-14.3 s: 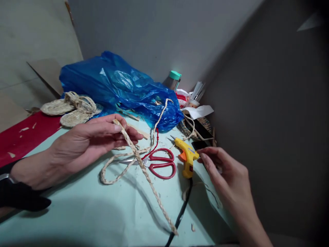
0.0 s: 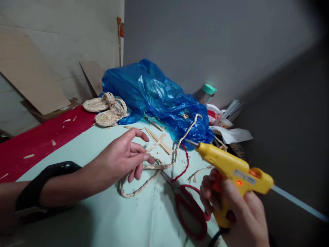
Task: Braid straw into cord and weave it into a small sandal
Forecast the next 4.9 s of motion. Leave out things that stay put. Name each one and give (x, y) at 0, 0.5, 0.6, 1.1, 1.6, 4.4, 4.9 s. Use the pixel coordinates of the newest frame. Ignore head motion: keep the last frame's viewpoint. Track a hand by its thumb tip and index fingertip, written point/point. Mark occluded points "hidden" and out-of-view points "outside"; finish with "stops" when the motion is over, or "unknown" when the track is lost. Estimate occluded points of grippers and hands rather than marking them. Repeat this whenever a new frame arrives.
loose braided straw cord: (153, 146) (113, 109) (127, 115) (148, 142) (198, 160) (178, 168) (177, 170)
woven straw sole with braided tail: (147, 165) (147, 165) (147, 165) (147, 165) (147, 165) (130, 159) (131, 161)
yellow hot glue gun: (234, 177) (234, 185) (231, 189) (230, 194) (225, 205) stops
left hand: (152, 152)/(146, 142) (152, 71)/(150, 62) (159, 73)/(161, 68) (178, 107)/(186, 102) (235, 126)/(229, 123) (154, 160)/(152, 152) (151, 161)/(152, 157)
right hand: (218, 180)/(208, 182) (228, 185)/(221, 191) (226, 188)/(217, 198) (228, 192)/(226, 215) (222, 183)/(223, 176) unknown

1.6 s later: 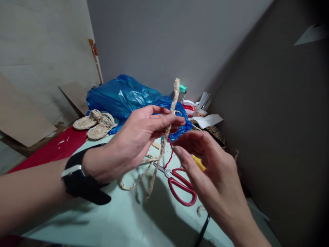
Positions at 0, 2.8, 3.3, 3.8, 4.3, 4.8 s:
loose braided straw cord: (164, 141) (162, 154) (162, 157) (155, 159) (153, 157) (144, 149)
woven straw sole with braided tail: (146, 159) (129, 148) (130, 151) (131, 150) (135, 155) (121, 152)
left hand: (179, 114)/(176, 113) (143, 153)/(141, 149) (141, 155)/(142, 152) (139, 153)/(141, 153) (143, 155)/(147, 155) (138, 151)/(142, 150)

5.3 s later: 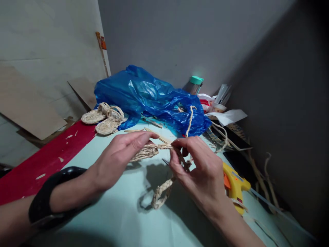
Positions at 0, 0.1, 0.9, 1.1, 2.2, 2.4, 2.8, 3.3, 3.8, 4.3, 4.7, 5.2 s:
loose braided straw cord: (169, 147) (168, 149) (160, 159) (163, 156) (164, 159) (165, 159) (169, 159) (176, 169) (175, 170) (170, 165) (157, 157) (156, 167)
woven straw sole with braided tail: (144, 152) (142, 155) (141, 178) (139, 169) (135, 176) (131, 182) (135, 174) (138, 174) (139, 168) (141, 165) (135, 156) (134, 164)
left hand: (154, 135)/(162, 140) (154, 136)/(160, 142) (158, 150)/(161, 163) (148, 132)/(155, 140) (156, 153)/(155, 162) (155, 152)/(148, 163) (141, 124)/(130, 135) (149, 140)/(161, 143) (157, 162)/(165, 159) (152, 159)/(160, 158) (147, 150)/(149, 150) (146, 149)/(151, 149)
right hand: (175, 150)/(172, 153) (176, 152)/(173, 155) (167, 164)/(163, 168) (169, 161)/(164, 164) (168, 163)/(165, 162) (171, 161)/(167, 160) (172, 163)/(169, 161) (166, 165)/(166, 165) (165, 166)/(165, 164) (165, 166)/(161, 161) (165, 168)/(162, 170) (164, 170)/(157, 167)

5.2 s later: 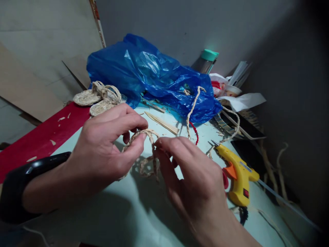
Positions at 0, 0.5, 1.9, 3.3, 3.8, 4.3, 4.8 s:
loose braided straw cord: (154, 154) (167, 157) (154, 142) (179, 189) (185, 182) (177, 176) (172, 171)
woven straw sole with braided tail: (127, 151) (118, 150) (135, 172) (137, 147) (145, 155) (156, 164) (156, 166)
left hand: (143, 134)/(149, 134) (133, 115)/(134, 117) (146, 135)/(149, 138) (124, 92)/(125, 93) (156, 140)/(157, 140) (160, 155)/(161, 138) (164, 153)/(159, 138)
right hand: (164, 158)/(155, 155) (175, 149)/(180, 158) (158, 150)/(157, 157) (173, 141)/(177, 138) (179, 135)/(183, 131) (166, 140)/(173, 135) (160, 143)/(171, 139)

